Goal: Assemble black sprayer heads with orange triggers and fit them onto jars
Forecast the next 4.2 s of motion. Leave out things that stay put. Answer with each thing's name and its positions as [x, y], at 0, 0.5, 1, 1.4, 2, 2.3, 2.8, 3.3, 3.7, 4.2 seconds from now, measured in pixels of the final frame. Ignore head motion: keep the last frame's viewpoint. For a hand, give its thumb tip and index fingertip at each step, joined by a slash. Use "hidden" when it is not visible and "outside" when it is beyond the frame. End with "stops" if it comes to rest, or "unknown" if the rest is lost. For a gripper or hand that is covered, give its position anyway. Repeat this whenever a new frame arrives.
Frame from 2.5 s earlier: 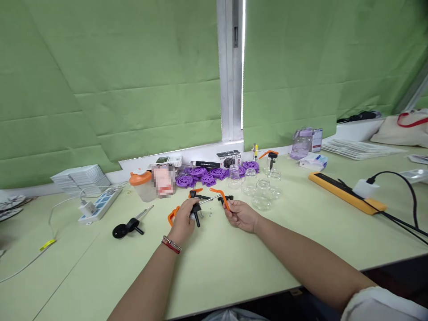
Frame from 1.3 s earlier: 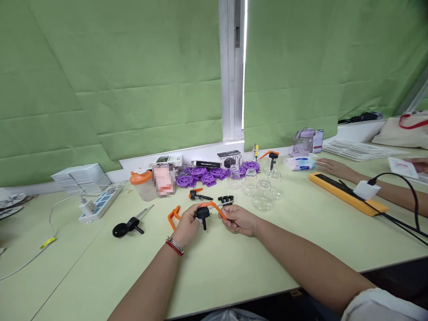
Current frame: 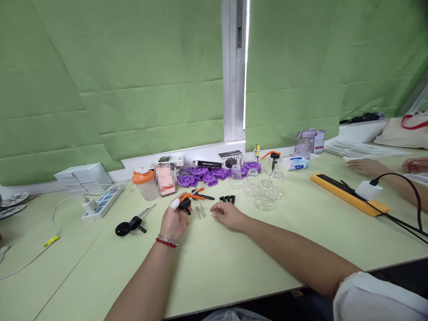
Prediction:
black sprayer head: [185, 205] [183, 205] [183, 206] [183, 206] [199, 213] [199, 215] [198, 216] [196, 217] [197, 216] [199, 213]
orange trigger lever: [190, 195] [185, 196] [185, 196] [184, 197] [200, 206] [200, 208] stops
thin metal pin: [199, 212] [199, 212] [198, 214] [199, 207] [196, 197] [196, 202] [195, 202] hidden hidden hidden
left hand: [182, 199]/[187, 193] [178, 200]/[181, 193] [179, 201]/[182, 194] [179, 200]/[183, 194] [197, 206]/[202, 201] [198, 206]/[202, 206] [196, 202]/[200, 204] [192, 199]/[199, 201] [196, 205]/[200, 204] [208, 216]/[207, 207]
right hand: [212, 213]/[211, 214] [205, 219]/[205, 222] [204, 222]/[206, 225] [206, 209]/[202, 211] [197, 192]/[195, 190] [197, 197]/[195, 195] [196, 199]/[193, 199] [195, 213]/[191, 215] [199, 218]/[191, 216] [206, 211]/[198, 207]

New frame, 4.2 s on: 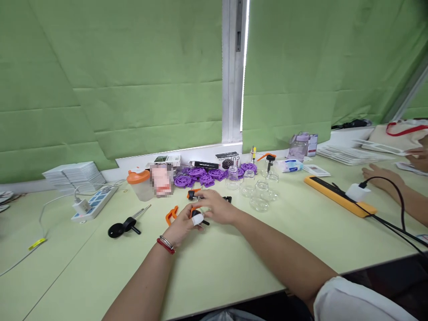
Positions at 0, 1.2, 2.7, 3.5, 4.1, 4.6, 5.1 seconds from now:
black sprayer head: [196, 214] [188, 213] [187, 211] [193, 200] [196, 203] [195, 206] [196, 215]
orange trigger lever: [194, 210] [188, 199] [191, 201] [191, 194] [193, 195] [194, 196] [189, 218]
black nozzle tube: hidden [209, 213] [204, 214] [203, 219] [205, 221] [204, 221] hidden
left hand: [205, 217]/[204, 208] [193, 203]/[191, 201] [198, 217]/[192, 202] [209, 226]/[191, 189] [209, 227]/[196, 190] [205, 225]/[196, 192] [204, 228]/[200, 201]
right hand: [203, 212]/[194, 208] [210, 214]/[209, 215] [207, 216]/[201, 216] [201, 214]/[197, 211] [202, 214]/[198, 212] [201, 211]/[198, 208] [211, 213]/[209, 216]

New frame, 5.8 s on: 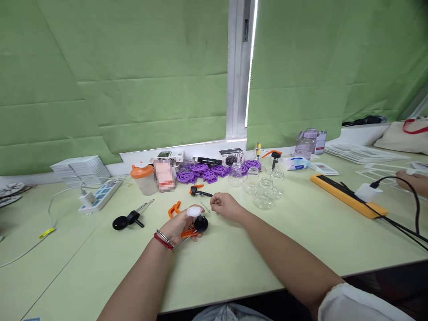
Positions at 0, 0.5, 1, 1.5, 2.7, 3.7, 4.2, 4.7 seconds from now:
right hand: [212, 208]/[209, 207] [203, 214]/[203, 213] [203, 218]/[202, 217] [207, 218]/[203, 220] [206, 222]/[206, 217] stops

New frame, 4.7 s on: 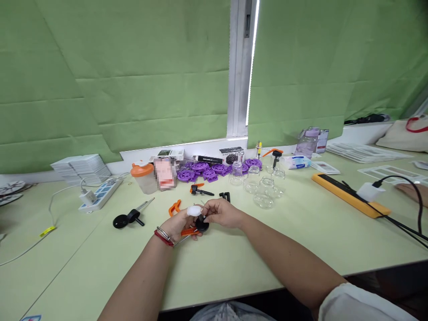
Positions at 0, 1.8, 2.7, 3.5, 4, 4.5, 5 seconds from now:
black sprayer head: [202, 225] [197, 200] [205, 185] stops
orange trigger lever: [189, 232] [194, 212] [208, 179] stops
black sprayer head: [133, 215] [133, 215] [133, 215] [138, 215] [141, 216] [193, 200] [192, 199]
orange trigger lever: [177, 206] [177, 206] [177, 206] [176, 208] [190, 194] [220, 182] [211, 193]
black nozzle tube: hidden [203, 213] [211, 188] [217, 189] stops
left hand: [201, 211]/[206, 214] [208, 219]/[202, 191] [171, 206]/[166, 200] [142, 209]/[138, 207] [144, 208]/[145, 207] [195, 202]/[198, 196] [198, 203]/[196, 193]
right hand: [203, 223]/[204, 217] [200, 203]/[201, 216] [215, 189]/[216, 189] [181, 218]/[186, 217] [197, 203]/[203, 207] [223, 193]/[225, 200] [218, 203]/[221, 211]

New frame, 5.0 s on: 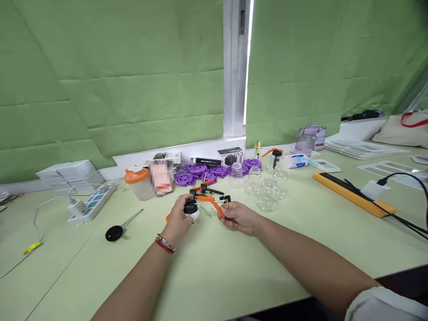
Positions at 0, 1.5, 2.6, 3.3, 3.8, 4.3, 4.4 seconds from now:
black sprayer head: [191, 208] [185, 206] [177, 207] [196, 217] [199, 219] [198, 215] [201, 217]
orange trigger lever: [212, 201] [189, 196] [181, 197] [203, 209] [199, 211] [199, 208] [199, 208]
thin metal pin: [207, 211] [207, 211] [207, 200] [200, 196] [198, 203] hidden hidden
left hand: [198, 210]/[195, 198] [182, 196]/[189, 194] [176, 197]/[181, 195] [196, 204]/[203, 203] [199, 204]/[205, 208] [197, 204]/[203, 202] [203, 213]/[207, 204]
right hand: [219, 209]/[223, 217] [218, 217]/[216, 216] [212, 206]/[213, 208] [204, 200]/[198, 195] [200, 206]/[197, 205] [202, 220]/[193, 214] [203, 220]/[194, 217]

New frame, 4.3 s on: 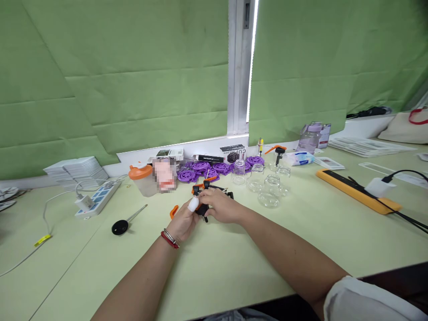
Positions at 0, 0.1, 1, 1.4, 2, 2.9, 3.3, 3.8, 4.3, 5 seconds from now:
black sprayer head: [202, 210] [205, 212] [202, 212] [199, 208] [199, 209] [194, 207] [194, 207] [196, 202] [201, 196] [203, 199]
orange trigger lever: [203, 203] [203, 202] [202, 198] [198, 195] [198, 195] [197, 196] [198, 196] [196, 193] [199, 191] [202, 188]
black nozzle tube: [231, 195] [231, 195] [231, 196] [233, 189] [215, 209] [212, 211] [212, 211] [212, 209] [213, 220] [214, 219]
left hand: [201, 200]/[207, 198] [207, 208]/[210, 200] [207, 205]/[206, 205] [201, 201]/[201, 199] [206, 204]/[202, 200] [208, 212]/[200, 201] [208, 212]/[200, 203] [208, 210]/[194, 192] [218, 229]/[197, 184] [218, 224]/[204, 187]
right hand: [205, 215]/[197, 209] [206, 215]/[197, 212] [234, 195]/[238, 196] [235, 194]/[233, 193] [217, 210]/[213, 211] [216, 212]/[210, 212] [215, 213]/[211, 214] [212, 213]/[204, 210] [209, 212]/[204, 210] [209, 210]/[204, 206]

